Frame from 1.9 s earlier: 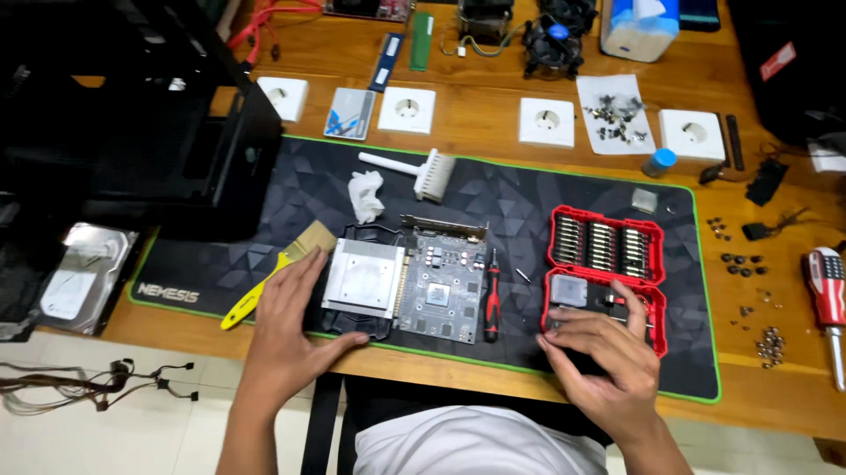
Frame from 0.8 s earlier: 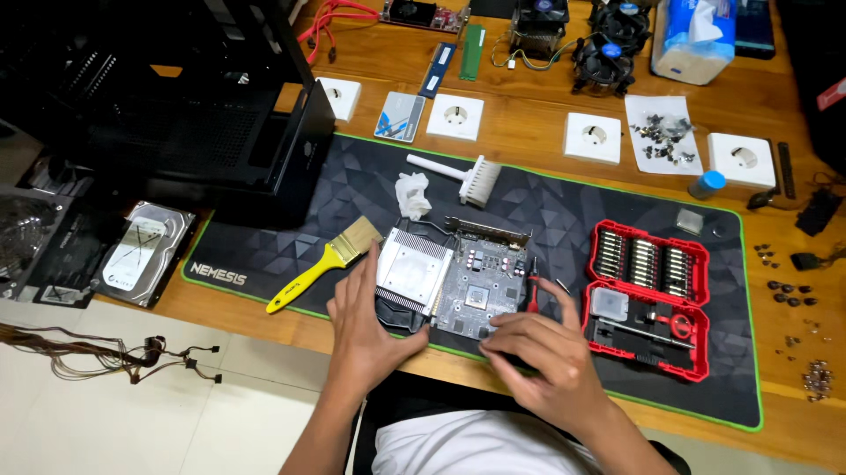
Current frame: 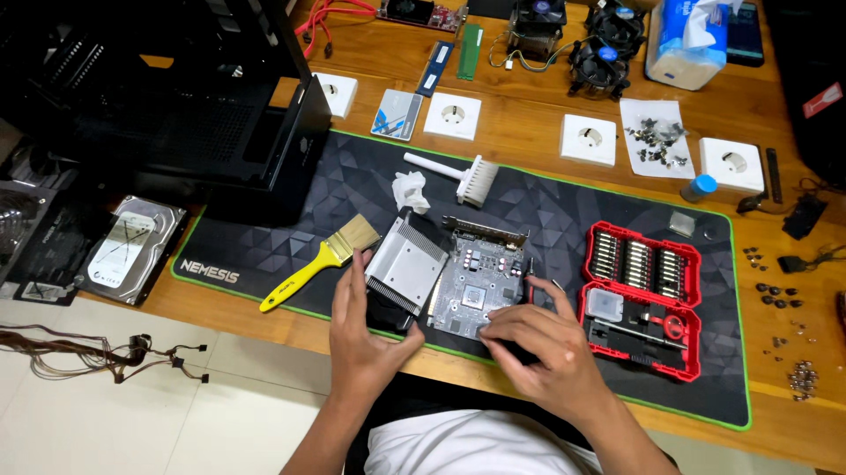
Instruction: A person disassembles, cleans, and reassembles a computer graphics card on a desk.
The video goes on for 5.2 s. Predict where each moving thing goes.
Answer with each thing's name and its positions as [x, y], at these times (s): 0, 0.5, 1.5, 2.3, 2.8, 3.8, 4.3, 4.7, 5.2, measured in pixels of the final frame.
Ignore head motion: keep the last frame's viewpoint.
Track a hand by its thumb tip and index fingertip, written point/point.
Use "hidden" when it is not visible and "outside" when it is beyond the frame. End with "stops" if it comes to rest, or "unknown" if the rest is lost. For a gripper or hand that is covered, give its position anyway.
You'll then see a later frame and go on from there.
graphics card cooler with black fan shroud and silver heatsink: [406, 267] [412, 263] [407, 260] [452, 272] [464, 281] [480, 285] stops
left hand: [410, 325]/[357, 251] [411, 317]/[377, 265] [407, 315]/[352, 256] [451, 334]/[415, 244] [479, 347]/[420, 243] [503, 349]/[429, 261] [490, 355]/[445, 271] stops
right hand: [482, 338]/[485, 338] [425, 312]/[430, 289] [413, 286]/[427, 229] [464, 318]/[496, 238] [499, 323]/[498, 283] [496, 332]/[518, 273] [499, 326]/[518, 269] stops

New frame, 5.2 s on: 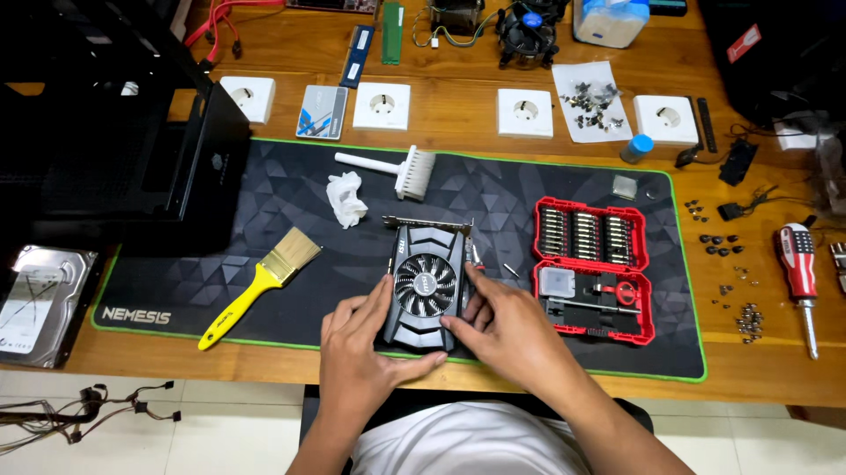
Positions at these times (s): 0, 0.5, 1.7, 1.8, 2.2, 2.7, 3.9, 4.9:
graphics card cooler with black fan shroud and silver heatsink: [424, 286] [424, 288] [423, 305] [422, 307] [427, 312] [426, 316] [438, 296] [440, 290]
graphics card circuit board: [443, 228] [467, 294] [424, 254] [427, 253] [458, 262] [464, 269] [375, 287] [368, 315]
left hand: [444, 354]/[388, 276] [410, 304]/[354, 231] [409, 309]/[391, 264] [411, 311]/[393, 267] [397, 305]/[391, 268] [398, 297]/[395, 266] [387, 316]/[389, 287] [411, 331]/[396, 293]
right hand: [445, 323]/[461, 265] [466, 244]/[464, 204] [448, 288]/[475, 210] [449, 303]/[469, 228] [451, 284]/[458, 235] [457, 292]/[467, 235] [422, 371]/[455, 266] [443, 360]/[461, 257]

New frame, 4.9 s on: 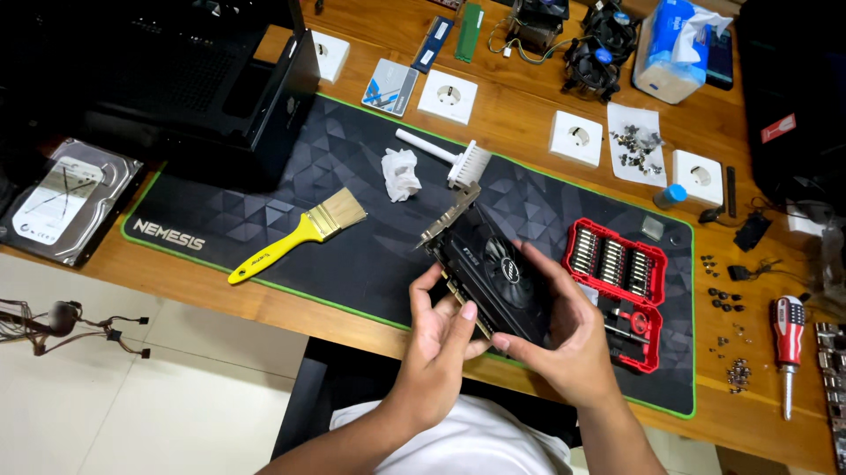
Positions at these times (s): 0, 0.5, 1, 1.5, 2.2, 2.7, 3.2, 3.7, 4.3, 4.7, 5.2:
graphics card cooler with black fan shroud and silver heatsink: [502, 274] [513, 288] [549, 229] hidden hidden hidden hidden hidden hidden hidden hidden
graphics card circuit board: [460, 274] [491, 279] [504, 268] [447, 265] [441, 253] [440, 260] stops
left hand: [467, 306]/[451, 269] [478, 323]/[468, 262] [464, 297]/[429, 226] [418, 284]/[417, 244] [419, 261]/[422, 238] [415, 275]/[411, 242] [409, 269]/[407, 232] [408, 261]/[406, 227] stops
right hand: [495, 339]/[529, 248] [494, 341]/[516, 259] [567, 302]/[512, 257] [499, 292]/[470, 267] [462, 285]/[469, 241] [473, 290]/[476, 253] [476, 300]/[481, 265] [475, 298]/[482, 268] stops

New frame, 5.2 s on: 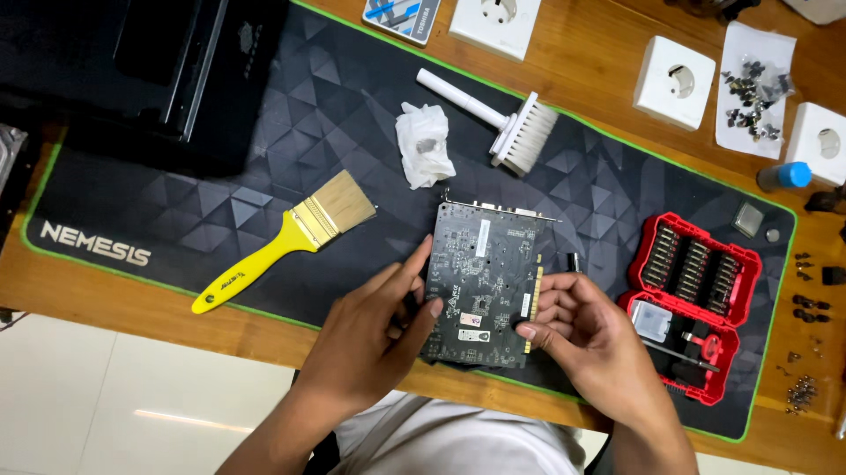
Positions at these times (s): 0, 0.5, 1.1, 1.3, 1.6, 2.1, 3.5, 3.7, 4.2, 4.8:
graphics card circuit board: [481, 285] [487, 276] [487, 270] [489, 268] [492, 267] [502, 273] [501, 286] stops
left hand: [436, 303]/[433, 234] [436, 301]/[436, 237] [434, 297]/[433, 232] [436, 296]/[436, 232] [439, 297]/[438, 231] [445, 298]/[439, 226] [443, 330]/[441, 266] stops
right hand: [522, 331]/[533, 295] [524, 332]/[537, 296] [526, 327]/[536, 295] [532, 314]/[537, 297] [535, 308]/[538, 298] [551, 297]/[543, 270] [546, 306]/[543, 273] stops

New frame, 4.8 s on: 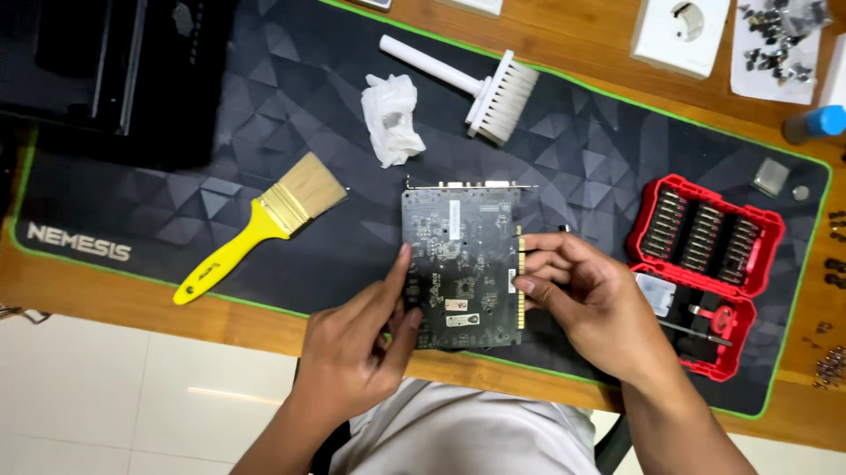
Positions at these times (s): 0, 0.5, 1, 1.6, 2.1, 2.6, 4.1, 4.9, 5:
small red and black screwdriver: hidden hidden hidden [596, 308] [596, 308] [596, 308] [590, 349] [593, 405] [591, 404]
small metal screwdriver bit: [590, 266] [590, 266] [590, 266] [590, 266] [569, 289] [544, 317] [497, 302] [495, 335] [496, 333]
left hand: [411, 313]/[406, 252] [413, 310]/[406, 251] [412, 313]/[413, 255] [395, 310]/[385, 251] [421, 341]/[417, 293] [592, 414]/[613, 380] [488, 344]/[514, 316] [493, 377]/[533, 352] [498, 379]/[536, 354]
right hand: [521, 284]/[516, 249] [524, 283]/[517, 250] [523, 288]/[521, 238] [664, 301]/[671, 291] [606, 263]/[598, 265] [582, 368]/[595, 354] [613, 387]/[600, 368] [611, 457]/[605, 429] [601, 456]/[603, 431]

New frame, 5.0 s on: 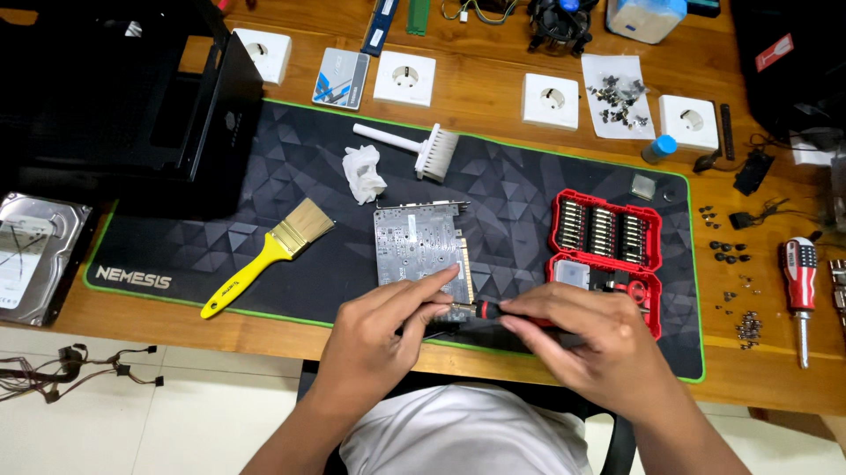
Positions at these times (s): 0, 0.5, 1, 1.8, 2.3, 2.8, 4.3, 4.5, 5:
small red and black screwdriver: [502, 310] [515, 287] [489, 281] [477, 286] [470, 288] [537, 274] [579, 328] [565, 329] [550, 339]
small metal screwdriver bit: [449, 305] hidden hidden hidden hidden [478, 272] hidden hidden hidden
left hand: [439, 305]/[455, 272] [433, 312]/[441, 271] [435, 321]/[432, 283] [435, 325]/[440, 299] [445, 313]/[447, 289] [449, 306]/[449, 285] [594, 332]/[606, 316] [579, 333]/[593, 314] [564, 342]/[577, 319]
right hand: [505, 330]/[503, 312] [497, 301]/[522, 234] [468, 304]/[475, 230] [419, 297]/[464, 278] [475, 296]/[493, 290] [547, 294]/[548, 271] [803, 305]/[804, 303] [778, 296]/[780, 291] [774, 282]/[769, 281]

